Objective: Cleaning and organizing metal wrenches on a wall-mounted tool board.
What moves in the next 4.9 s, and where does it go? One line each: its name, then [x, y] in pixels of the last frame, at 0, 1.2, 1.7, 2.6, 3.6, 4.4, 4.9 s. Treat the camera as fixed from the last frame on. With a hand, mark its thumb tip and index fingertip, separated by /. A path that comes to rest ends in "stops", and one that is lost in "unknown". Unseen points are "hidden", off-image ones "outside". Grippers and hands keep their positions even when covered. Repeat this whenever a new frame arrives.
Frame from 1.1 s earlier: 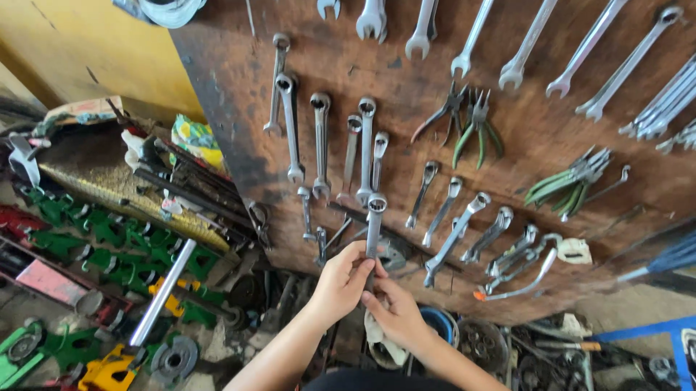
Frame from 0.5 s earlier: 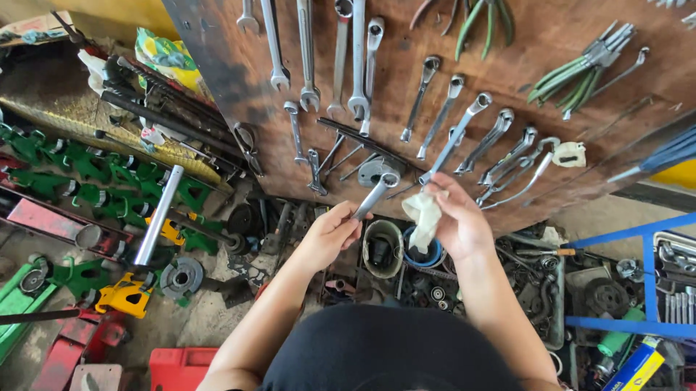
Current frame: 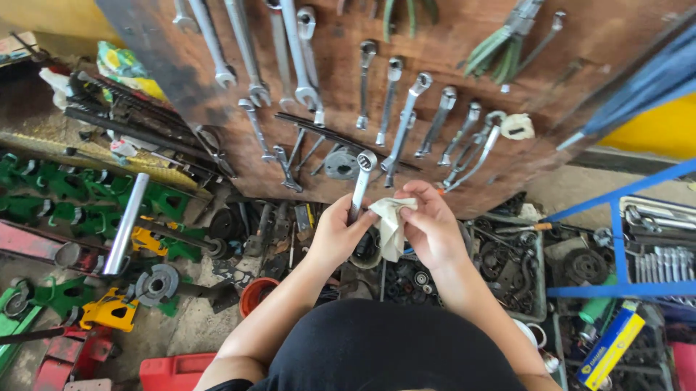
silver combination wrench: [359, 193] [474, 303] [479, 315] [480, 329] [464, 320] [468, 321] [469, 330]
white cleaning rag: [391, 223] [486, 345] [532, 277] [502, 338] [483, 306] [495, 301] [495, 323]
left hand: [376, 213]/[372, 208] [479, 339]/[467, 320] [479, 329]/[458, 319] [480, 344]/[462, 330] [477, 344]/[462, 323] [491, 346]/[477, 313] [478, 353]/[466, 333]
right hand: [408, 210]/[410, 188] [505, 342]/[481, 325] [502, 320]/[499, 296] [516, 327]/[518, 313] [495, 307]/[502, 292] [511, 307]/[519, 290] [504, 328]/[503, 319]

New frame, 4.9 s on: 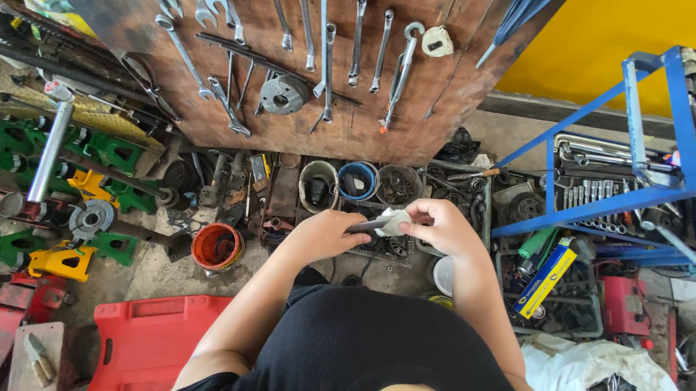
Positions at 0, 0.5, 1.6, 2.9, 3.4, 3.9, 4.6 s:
silver combination wrench: [368, 226] [371, 219] [344, 181] [279, 175] [266, 163] [284, 160] [324, 154]
white cleaning rag: [395, 222] [398, 205] [339, 180] [285, 193] [275, 189] [297, 192] [357, 184]
left hand: [369, 240]/[364, 228] [385, 237]/[377, 215] [342, 220]/[330, 200] [278, 170]/[285, 143] [256, 147]/[260, 136] [290, 152]/[300, 147] [318, 133]/[325, 133]
right hand: [401, 225]/[403, 218] [404, 205]/[406, 196] [341, 189]/[340, 193] [279, 175]/[276, 175] [273, 190]/[272, 193] [296, 193]/[294, 193] [357, 194]/[359, 191]

